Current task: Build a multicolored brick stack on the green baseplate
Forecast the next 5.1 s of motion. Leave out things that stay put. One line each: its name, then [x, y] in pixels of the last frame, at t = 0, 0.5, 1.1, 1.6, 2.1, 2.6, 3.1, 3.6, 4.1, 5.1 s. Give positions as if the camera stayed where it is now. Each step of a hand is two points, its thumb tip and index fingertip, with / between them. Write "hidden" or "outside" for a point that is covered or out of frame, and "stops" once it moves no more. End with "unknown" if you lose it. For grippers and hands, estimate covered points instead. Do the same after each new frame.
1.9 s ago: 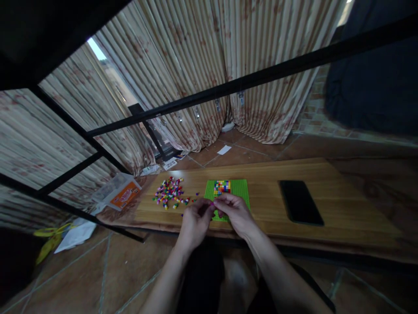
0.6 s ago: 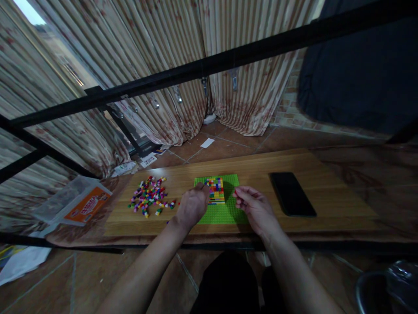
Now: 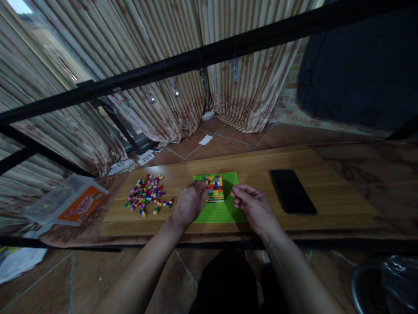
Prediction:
magenta brick: hidden [203, 188] [209, 188] [211, 189] [211, 188] [211, 187] [210, 189] [209, 190] [208, 187] hidden
left hand: [207, 191]/[208, 192] [204, 192]/[203, 191] [208, 190]/[211, 188] [211, 189]/[212, 189] [210, 191]/[211, 188] [208, 189]/[211, 188] [198, 187]/[199, 188] [208, 192]/[207, 190] [206, 190]/[207, 190] [207, 188]/[210, 189]
right hand: [233, 187]/[234, 191] [231, 190]/[232, 188] [228, 190]/[230, 188] [226, 191]/[228, 189] [225, 192]/[228, 190] [227, 190]/[228, 188] stops

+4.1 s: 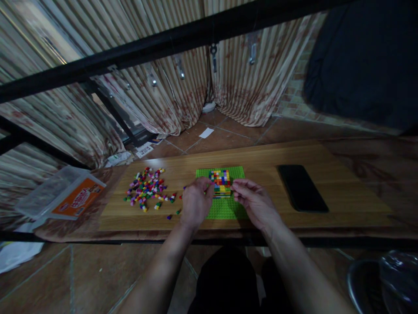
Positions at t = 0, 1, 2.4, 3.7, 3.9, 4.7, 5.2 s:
left hand: [212, 185]/[212, 185] [213, 183]/[216, 184] [211, 180]/[207, 178] [208, 185]/[207, 181] [208, 185]/[209, 179] [213, 183]/[216, 187] [213, 192]/[216, 185]

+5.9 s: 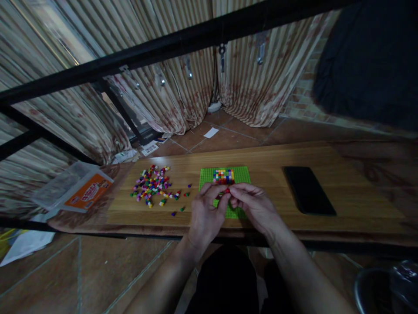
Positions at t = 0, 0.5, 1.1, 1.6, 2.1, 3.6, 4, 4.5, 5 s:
red brick: [227, 190] [224, 191] [215, 183] hidden hidden hidden hidden hidden hidden
left hand: [228, 194]/[231, 190] [222, 195]/[227, 189] [213, 185]/[217, 181] [212, 185]/[214, 178] [215, 180]/[215, 176] [185, 199]/[176, 191] [183, 196]/[183, 194] [178, 193]/[180, 190] [174, 188]/[173, 190]

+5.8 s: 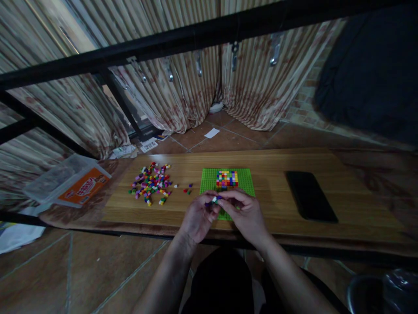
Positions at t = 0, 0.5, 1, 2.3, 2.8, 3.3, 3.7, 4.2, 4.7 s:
purple brick: [219, 198] [222, 198] [241, 189] [234, 187] [235, 188] [250, 182] [236, 184] [235, 185] [246, 180]
left hand: [214, 199]/[215, 195] [223, 200]/[222, 207] [222, 205]/[218, 211] [212, 206]/[209, 211] [213, 209]/[210, 215] [216, 203]/[212, 208] [223, 198]/[219, 204] [229, 196]/[223, 201] [234, 186]/[233, 187]
right hand: [220, 201]/[217, 198] [223, 202]/[223, 199] [243, 191]/[244, 189] [234, 187]/[238, 185] [236, 188]/[236, 187] [249, 181]/[249, 179] [235, 182]/[239, 184] [234, 183]/[238, 186] [247, 181]/[245, 183]

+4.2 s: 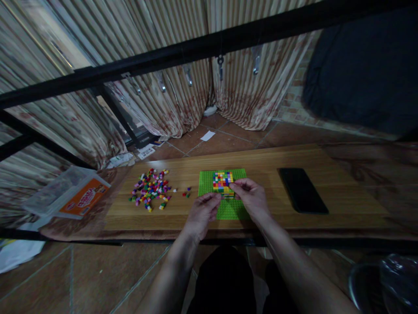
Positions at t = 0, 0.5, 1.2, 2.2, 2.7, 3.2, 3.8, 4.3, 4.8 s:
purple brick: [230, 185] [240, 180] [230, 179] [228, 182] stops
pinkish-red brick: hidden hidden hidden hidden hidden hidden [214, 204] [221, 206] [242, 190]
left hand: [225, 196]/[220, 201] [229, 186]/[228, 187] unknown
right hand: [229, 184]/[233, 186] [241, 181]/[239, 182] [233, 184]/[227, 183] [230, 181]/[233, 179] [230, 184]/[231, 179] [237, 179]/[235, 183] [237, 186]/[234, 187] [224, 205]/[216, 206] [240, 189]/[241, 186]

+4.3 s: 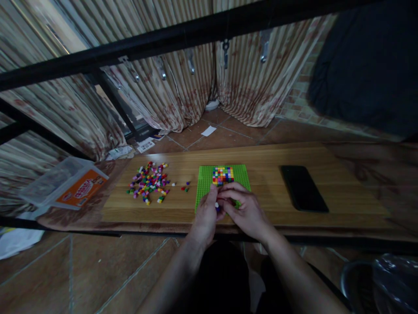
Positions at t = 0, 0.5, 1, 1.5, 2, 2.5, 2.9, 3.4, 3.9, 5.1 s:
pinkish-red brick: [219, 201] [242, 186] [235, 184] [233, 184] [232, 184] [230, 183] hidden hidden hidden hidden
left hand: [215, 184]/[227, 194] [225, 192]/[226, 190] [229, 192]/[232, 187] [228, 192]/[233, 184] [229, 193]/[232, 184] [232, 195]/[233, 183] [229, 194]/[232, 185] [229, 193]/[232, 188] [202, 184]/[222, 187] [226, 196]/[224, 199]
right hand: [223, 200]/[215, 201] [241, 185]/[241, 182] [236, 186]/[235, 178] [233, 185]/[234, 182] [235, 185]/[232, 187] [233, 182]/[234, 187] [231, 180]/[234, 184] [230, 181]/[234, 187] [232, 192]/[230, 192] [227, 198]/[224, 197]

